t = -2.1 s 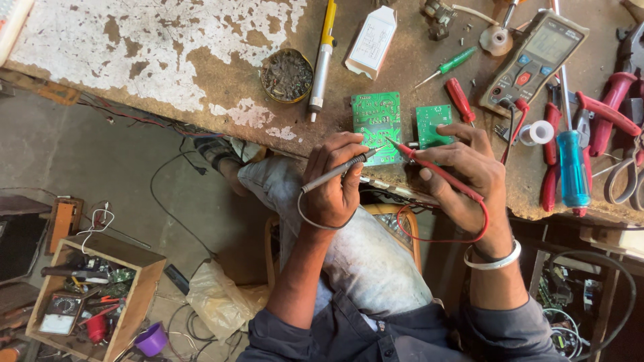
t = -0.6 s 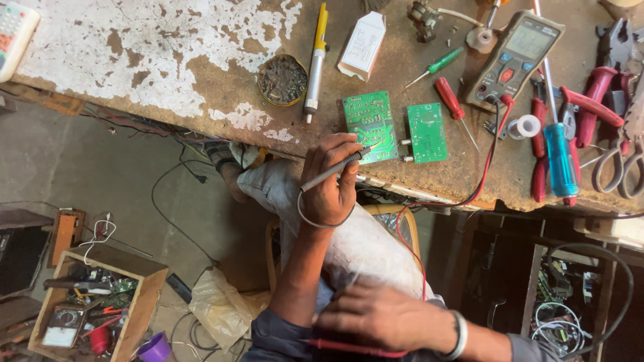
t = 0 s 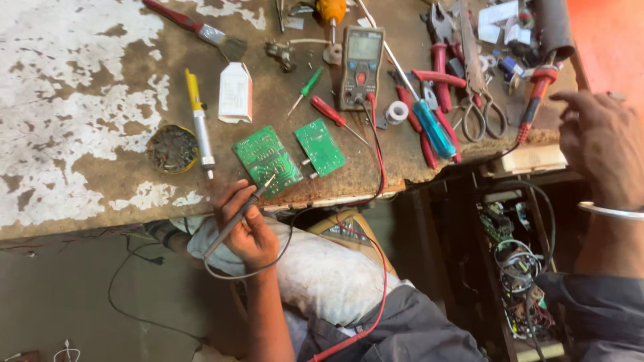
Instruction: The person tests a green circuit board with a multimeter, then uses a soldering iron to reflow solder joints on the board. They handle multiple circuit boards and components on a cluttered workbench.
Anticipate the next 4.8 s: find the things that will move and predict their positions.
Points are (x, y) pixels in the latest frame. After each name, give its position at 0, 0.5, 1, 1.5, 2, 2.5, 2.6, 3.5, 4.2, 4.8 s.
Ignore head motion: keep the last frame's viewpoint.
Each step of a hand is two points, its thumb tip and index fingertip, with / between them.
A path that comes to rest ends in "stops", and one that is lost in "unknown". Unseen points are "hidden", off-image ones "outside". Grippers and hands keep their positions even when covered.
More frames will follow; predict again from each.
black multimeter probe: (240, 214) (245, 213) (223, 235) (227, 244) (227, 244) (240, 241) (243, 242) (248, 245) (252, 171) (253, 170)
red and black soldering iron: (541, 82) (445, 96) (334, 112) (204, 131) (312, 135) (417, 175) (414, 174) (380, 192) (369, 212) (375, 210)
left hand: (253, 205)/(250, 186) (254, 201)/(253, 187) (232, 222)/(231, 203) (232, 236)/(235, 219) (235, 234)/(233, 219) (248, 229)/(244, 215) (251, 227)/(245, 213) (259, 225)/(239, 219) (259, 159)/(246, 144) (259, 159)/(246, 143)
right hand: (566, 119)/(554, 100) (530, 102)/(524, 88) unknown

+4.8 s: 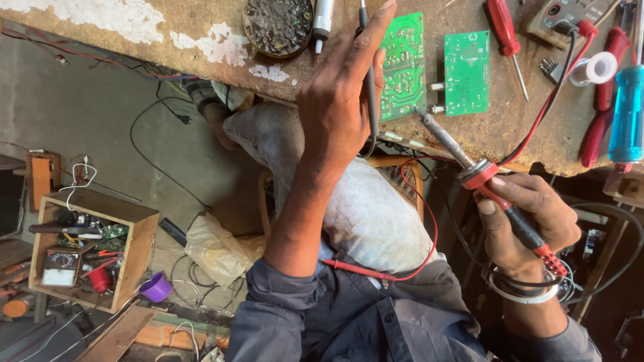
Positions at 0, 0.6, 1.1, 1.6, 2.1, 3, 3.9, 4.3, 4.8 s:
red and black soldering iron: (489, 189) (495, 184) (495, 178) (480, 191) (483, 194) (490, 188) (486, 189) (486, 186) (490, 173)
right hand: (481, 195)/(495, 181) (497, 193)/(503, 179) (502, 182)/(500, 172) (470, 198)/(487, 180) (473, 199)/(490, 183) (481, 194)/(498, 177) (476, 198)/(495, 179) (478, 192)/(495, 177) (501, 181)/(493, 172)

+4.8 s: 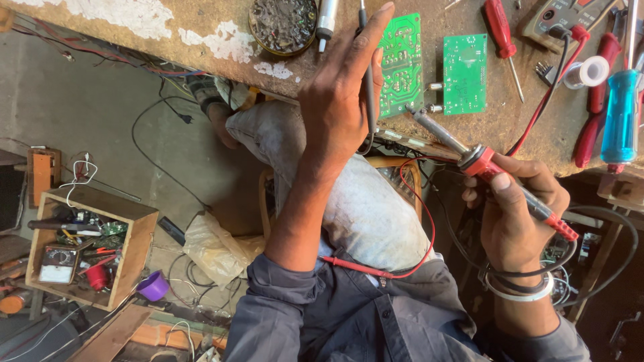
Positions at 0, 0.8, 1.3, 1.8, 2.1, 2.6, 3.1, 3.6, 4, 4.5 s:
red and black soldering iron: (489, 171) (488, 188) (482, 184) (487, 183) (486, 182) (495, 177) (494, 174) (503, 165) (499, 171) (493, 164)
right hand: (499, 178)/(492, 170) (478, 192)/(496, 174) (471, 191)/(490, 172) (480, 188)/(496, 173) (476, 189)/(495, 172) (486, 180)/(503, 168) (486, 180)/(503, 164) (508, 163)/(509, 157) (498, 167)/(507, 158) (495, 165)/(499, 160)

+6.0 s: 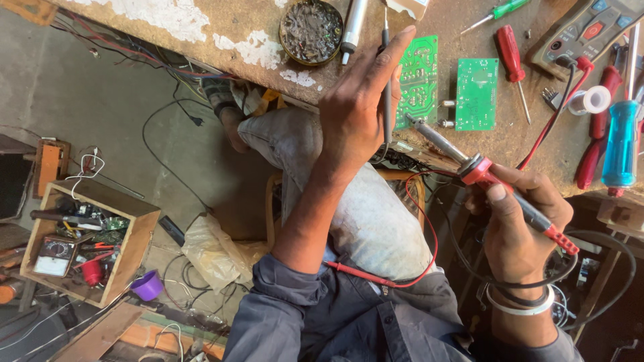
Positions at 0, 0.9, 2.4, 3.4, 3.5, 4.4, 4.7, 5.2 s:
red and black soldering iron: (488, 180) (493, 178) (485, 196) (479, 197) (486, 192) (489, 186) (480, 189) (481, 188)
right hand: (493, 187)/(490, 178) (500, 181)/(494, 173) (481, 200)/(494, 187) (471, 199)/(488, 185) (475, 194)/(493, 180) (482, 190)/(499, 178) (473, 198)/(491, 180) (471, 198)/(489, 181)

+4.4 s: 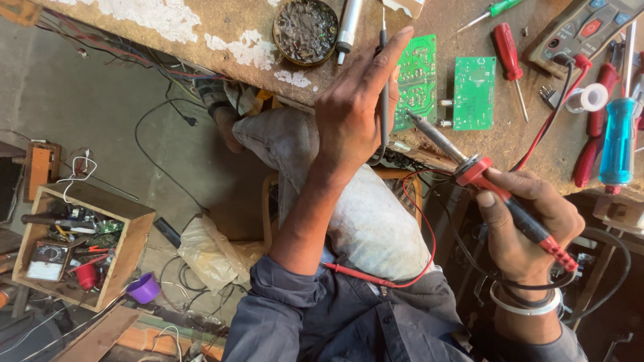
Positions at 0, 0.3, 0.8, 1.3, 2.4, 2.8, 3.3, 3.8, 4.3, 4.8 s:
red and black soldering iron: (486, 184) (478, 187) (478, 186) (498, 185) (495, 186) (493, 185) (496, 183) (496, 185) (496, 177) (513, 124)
left hand: (394, 72)/(402, 32) (392, 71)/(400, 31) (393, 71)/(401, 31) (394, 69)/(404, 29) (394, 69)/(406, 30) (395, 69)/(407, 29) (395, 67)/(408, 19) stops
right hand: (480, 188)/(496, 175) (471, 196)/(488, 178) (469, 196)/(486, 179) (490, 190)/(505, 176) (488, 190)/(502, 179) (486, 189)/(501, 177) (492, 192)/(505, 173) (490, 193)/(505, 171) (493, 183)/(506, 164) (514, 127)/(521, 124)

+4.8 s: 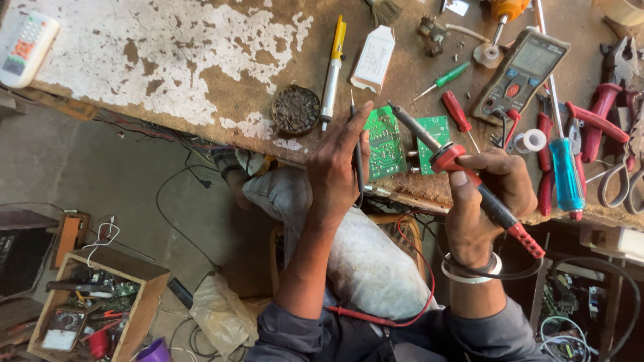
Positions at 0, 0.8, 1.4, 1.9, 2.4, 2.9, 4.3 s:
black multimeter probe: (357, 144) (357, 142) (367, 139) (367, 137) (368, 134) (381, 127) (383, 137)
red and black soldering iron: (460, 172) (450, 186) (463, 179) (461, 179) (460, 175) stops
larger green circuit board: (381, 142) (381, 142) (390, 135) (392, 134) (394, 128) (404, 119) (408, 119)
smaller green circuit board: (435, 144) (435, 144) (435, 159) (438, 158) (440, 163) (446, 163) (457, 159)
left hand: (364, 132)/(367, 102) (364, 131)/(363, 98) (376, 121)/(373, 85) (380, 120)/(376, 83) (385, 123)/(376, 80) (394, 128)/(386, 78) (400, 129)/(390, 79)
right hand: (459, 175)/(468, 171) (455, 183)/(456, 183) (471, 178)/(467, 176) (467, 179)/(469, 174) (465, 174)/(467, 171) (459, 172)/(463, 168) (456, 174)/(462, 166)

